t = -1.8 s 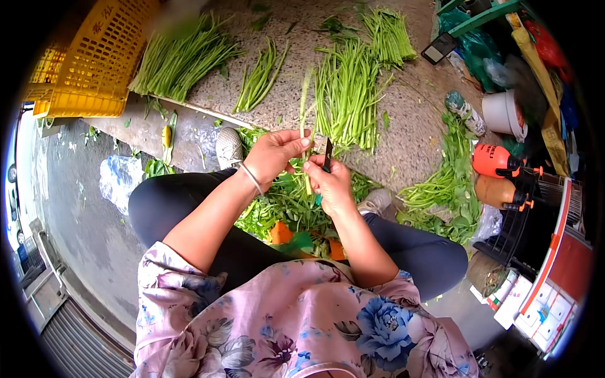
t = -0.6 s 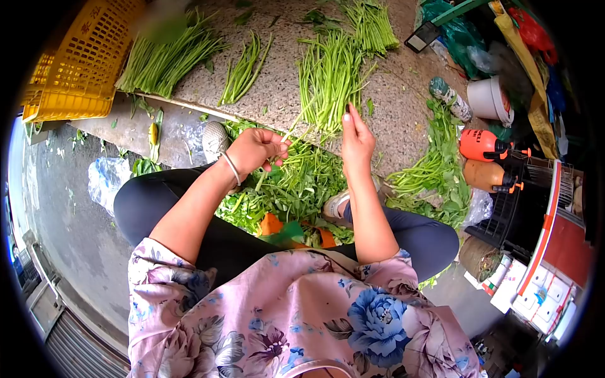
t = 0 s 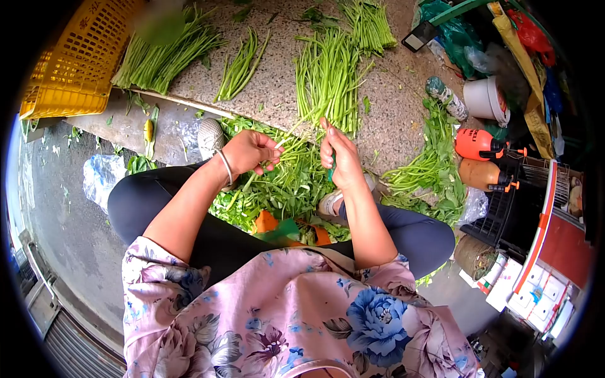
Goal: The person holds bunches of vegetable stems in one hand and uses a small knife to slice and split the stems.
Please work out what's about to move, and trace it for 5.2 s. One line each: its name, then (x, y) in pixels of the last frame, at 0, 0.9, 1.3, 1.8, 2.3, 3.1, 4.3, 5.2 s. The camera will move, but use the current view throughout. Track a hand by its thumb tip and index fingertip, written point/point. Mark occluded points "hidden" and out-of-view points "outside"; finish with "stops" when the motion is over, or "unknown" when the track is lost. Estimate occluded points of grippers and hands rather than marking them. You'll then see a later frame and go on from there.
small knife with green handle: (331, 157) (299, 96) (304, 100) (299, 99) (310, 124) (320, 130) (339, 129) (338, 151)
bunch of thin green stems: (284, 140) (236, 101) (237, 97) (234, 91) (292, 89) (301, 78) (309, 109) (306, 117)
left hand: (279, 153)/(281, 154) (246, 109)/(255, 112) (247, 107)/(257, 111) (248, 99)/(255, 99) (295, 88)/(302, 95) (309, 93)/(311, 92) (314, 125)/(315, 123) (312, 130)/(312, 131)
right hand: (332, 130)/(322, 120) (297, 102)/(305, 104) (298, 105)/(309, 104) (295, 106)/(304, 104) (290, 121)/(291, 116) (294, 123)/(311, 122) (337, 119)/(343, 105) (340, 127)/(335, 114)

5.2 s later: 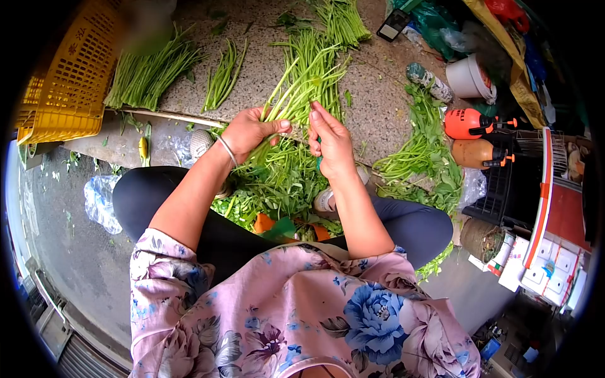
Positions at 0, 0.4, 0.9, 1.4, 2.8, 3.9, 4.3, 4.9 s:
small knife with green handle: (317, 140) (353, 120) (319, 117) (340, 137) (358, 164) (297, 144) (306, 99) (303, 159)
bunch of thin green stems: (282, 112) (285, 109) (288, 115) (303, 127) (299, 156) (263, 115) (240, 107) (250, 120)
left hand: (289, 122)/(289, 124) (291, 126)/(289, 128) (294, 135)/(288, 136) (293, 146)/(298, 146) (291, 170)/(288, 169) (266, 105)/(272, 104) (251, 98)/(255, 101) (261, 111)/(265, 112)
right hand: (315, 116)/(310, 106) (346, 119)/(356, 106) (314, 121)/(316, 105) (347, 126)/(328, 108) (362, 148)/(345, 141) (277, 143)/(286, 135) (296, 100)/(309, 102) (284, 159)/(288, 153)

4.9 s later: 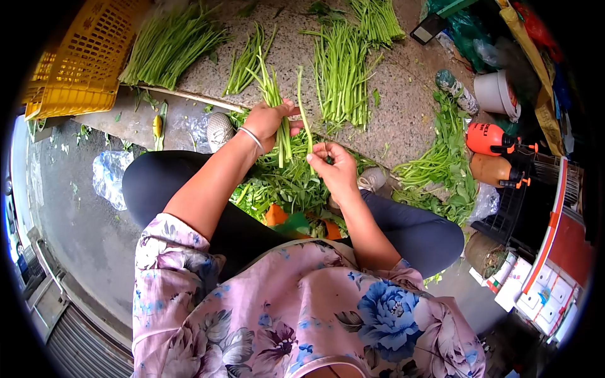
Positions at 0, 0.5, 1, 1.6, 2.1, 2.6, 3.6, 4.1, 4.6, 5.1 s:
small knife with green handle: (328, 159) (357, 121) (343, 95) (343, 98) (340, 132) (333, 138) (338, 166) (318, 176) (312, 173) (333, 177)
bunch of thin green stems: (276, 112) (281, 110) (271, 107) (269, 103) (276, 102) (299, 108) (288, 116) (296, 120) (291, 119) (301, 124)
left hand: (289, 103)/(293, 104) (296, 106)/(300, 105) (282, 100)/(290, 102) (282, 101)/(289, 103) (294, 104)/(298, 105) (318, 112)/(316, 110) (305, 110)/(311, 109) (313, 123)/(318, 123) (309, 117)/(311, 117) (317, 110)/(322, 110)
right hand: (309, 156)/(313, 151) (346, 121)/(348, 122) (336, 100)/(345, 106) (337, 106)/(345, 110) (323, 127)/(326, 129) (339, 138)/(330, 137) (339, 168)/(334, 159) (316, 177)/(314, 186) (309, 173)/(301, 176) (318, 166)/(316, 174)

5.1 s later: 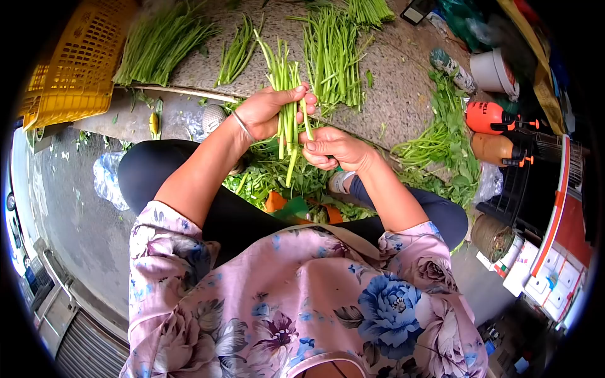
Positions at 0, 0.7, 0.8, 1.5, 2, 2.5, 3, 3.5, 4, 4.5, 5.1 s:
small knife with green handle: (323, 154) (306, 152) (307, 153) (328, 168) (313, 174) (334, 119) (300, 112) (278, 67) (245, 57) (246, 52) (262, 65)
bunch of thin green stems: (287, 102) (285, 98) (286, 98) (279, 91) (264, 87) (298, 83) (282, 95) (249, 55) (223, 50) (229, 48) (233, 44)
left hand: (303, 87)/(308, 88) (307, 95)/(312, 95) (307, 98)/(312, 99) (300, 97)/(301, 99) (290, 91)/(285, 89) (295, 123)/(294, 115) (288, 127)/(282, 121) (181, 68)/(178, 63) (224, 64)/(222, 63) (223, 69)/(221, 69) (220, 65)/(215, 67)
right hand: (307, 143)/(306, 151) (293, 150)/(304, 161) (292, 153)/(296, 163) (319, 160)/(309, 154) (300, 183)/(300, 160) (314, 117)/(316, 114) (283, 101)/(287, 97) (262, 42)/(270, 47) (230, 42)/(237, 47) (234, 54)/(242, 53) (254, 66)/(257, 68)

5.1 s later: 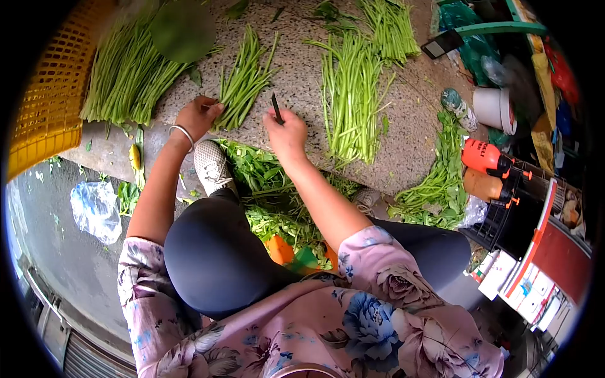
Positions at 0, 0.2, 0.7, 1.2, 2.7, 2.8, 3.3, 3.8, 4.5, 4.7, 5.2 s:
small knife with green handle: (278, 112) (331, 140) (345, 183) (355, 201) (358, 183) (363, 183) (388, 187) (365, 172) (343, 103) (350, 102) (406, 131)
bunch of thick green stems: hidden hidden hidden (338, 141) (329, 176) (333, 175) (333, 188) (283, 206) (263, 133) (262, 131) (273, 151)
left hand: (221, 106)/(213, 103) (208, 114)/(199, 106) (346, 195)/(346, 163) (342, 141)/(343, 120) (332, 181)/(338, 163) (338, 183)/(344, 165) (333, 200)/(335, 182) (290, 215)/(297, 204) (284, 122)/(281, 122) (281, 116)/(278, 116) (305, 128)/(306, 122)
right hand: (269, 115)/(271, 115) (320, 142)/(327, 144) (340, 156)/(346, 157) (353, 209)/(344, 201) (351, 187)/(355, 160) (356, 186)/(360, 167) (409, 166)/(393, 142) (361, 176)/(352, 160) (342, 113)/(357, 105) (349, 114)/(360, 109) (394, 121)/(392, 118)

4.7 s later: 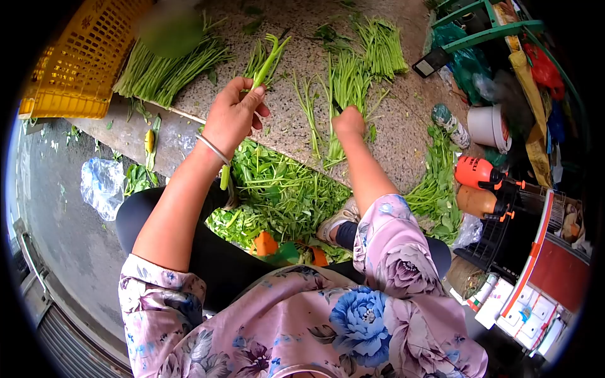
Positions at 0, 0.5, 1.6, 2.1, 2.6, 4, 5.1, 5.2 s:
small knife with green handle: (338, 109) (382, 127) (328, 155) (368, 161) (355, 203) (360, 215) (335, 201) (349, 219)
bunch of thick green stems: (250, 99) (256, 116) (321, 107) (323, 146) (304, 137) (296, 114) (307, 130) (297, 114)
left hand: (263, 88)/(263, 92) (280, 99)/(283, 98) (340, 113)/(330, 114) (317, 107)/(323, 107) (289, 74)/(299, 76) (263, 71)/(272, 80) (287, 81)/(293, 90) (276, 72)/(283, 81)
right hand: (337, 118)/(348, 115) (370, 117)/(370, 117) (324, 160)/(340, 149) (351, 154)/(336, 151) (338, 196)/(339, 192) (343, 204)/(342, 198) (348, 167)/(339, 164) (356, 193)/(346, 198)

